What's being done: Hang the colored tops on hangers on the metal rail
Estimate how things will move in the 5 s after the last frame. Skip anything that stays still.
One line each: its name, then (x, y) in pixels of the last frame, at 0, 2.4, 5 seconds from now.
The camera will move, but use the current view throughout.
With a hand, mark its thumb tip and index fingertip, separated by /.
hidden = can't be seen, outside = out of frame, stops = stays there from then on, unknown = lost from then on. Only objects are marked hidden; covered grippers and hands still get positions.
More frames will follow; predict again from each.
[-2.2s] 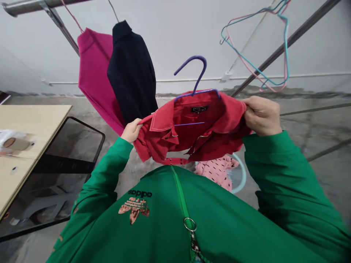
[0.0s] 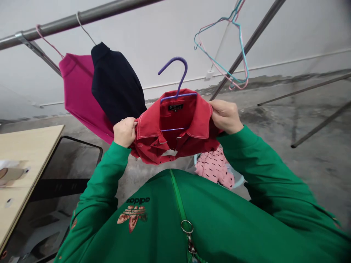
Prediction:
red collared shirt: (174, 130) (152, 117) (157, 106)
purple hanger: (177, 94) (124, 36) (126, 31)
pink sweater with black dashes: (214, 167) (214, 167) (173, 156)
left hand: (135, 122)/(135, 124) (148, 165)/(149, 164) unknown
right hand: (205, 108)/(197, 111) (143, 91)/(147, 81) (189, 126)/(188, 120)

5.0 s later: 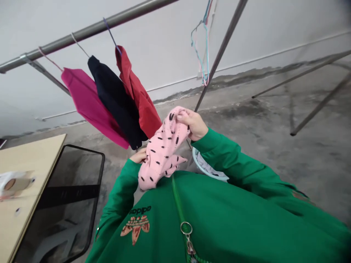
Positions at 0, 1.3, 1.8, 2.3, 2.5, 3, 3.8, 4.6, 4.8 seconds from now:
pink sweater with black dashes: (165, 148) (162, 143) (167, 147) (153, 160) (153, 161) (158, 164) (158, 162) (154, 156) (153, 151)
turquoise hanger: (201, 47) (201, 47) (201, 47) (201, 47) (199, 38) (193, 40) (198, 31) (196, 137) (178, 137)

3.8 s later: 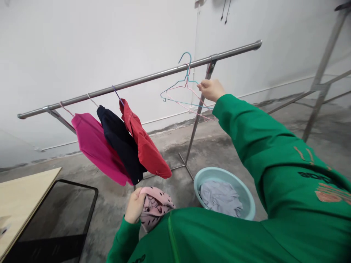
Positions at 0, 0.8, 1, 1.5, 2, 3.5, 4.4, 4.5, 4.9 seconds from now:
pink sweater with black dashes: (156, 205) (152, 196) (151, 190) (136, 193) (146, 190) (145, 196) (130, 219) (129, 220) (133, 215)
turquoise hanger: (184, 89) (194, 177) (176, 176) (165, 179) (164, 173) (149, 174) (138, 191) (133, 195) (123, 198)
left hand: (147, 190)/(148, 194) (139, 172)/(141, 175) (139, 171)/(142, 174) (159, 181)/(160, 181) (130, 196)/(123, 187) (130, 184)/(131, 186) (112, 216)/(116, 216) (106, 220)/(110, 219) (97, 222)/(99, 221)
right hand: (198, 86)/(200, 92) (199, 173)/(194, 172) (183, 177)/(179, 177) (157, 180)/(155, 174) (156, 170)/(158, 172) (163, 187)/(156, 188) unknown

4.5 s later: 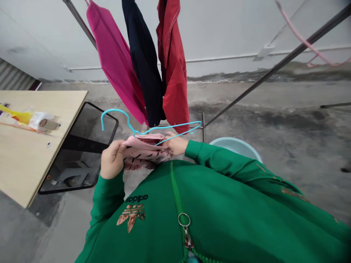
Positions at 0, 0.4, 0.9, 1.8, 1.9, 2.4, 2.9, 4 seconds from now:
pink sweater with black dashes: (144, 151) (146, 148) (152, 144) (154, 139) (155, 139) (162, 136) (165, 131) (158, 137)
turquoise hanger: (151, 134) (140, 132) (146, 129) (143, 127) (147, 127) (156, 116) (152, 115) (143, 118)
left hand: (124, 144)/(127, 145) (116, 143)/(118, 142) (125, 138)/(125, 141) (126, 138)/(129, 140) (131, 137)/(133, 140) (126, 135)/(128, 134) (134, 126)/(135, 131) (122, 127)/(123, 130)

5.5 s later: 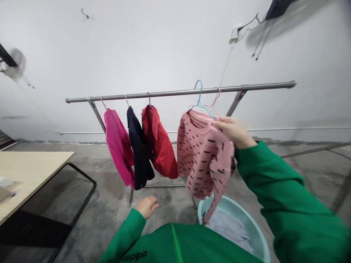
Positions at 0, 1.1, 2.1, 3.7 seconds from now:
pink sweater with black dashes: hidden (177, 150) (172, 130) (172, 130)
left hand: (157, 205)/(157, 205) (158, 216)/(157, 216) (172, 224)/(169, 225) (173, 230)/(173, 233)

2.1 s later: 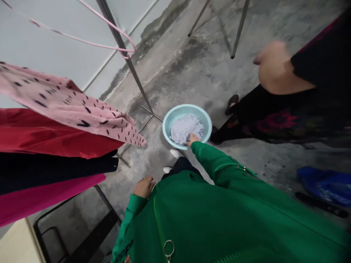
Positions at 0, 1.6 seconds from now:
left hand: (153, 183)/(153, 182) (159, 175)/(161, 173)
right hand: (186, 141)/(191, 135) (185, 135)/(188, 125)

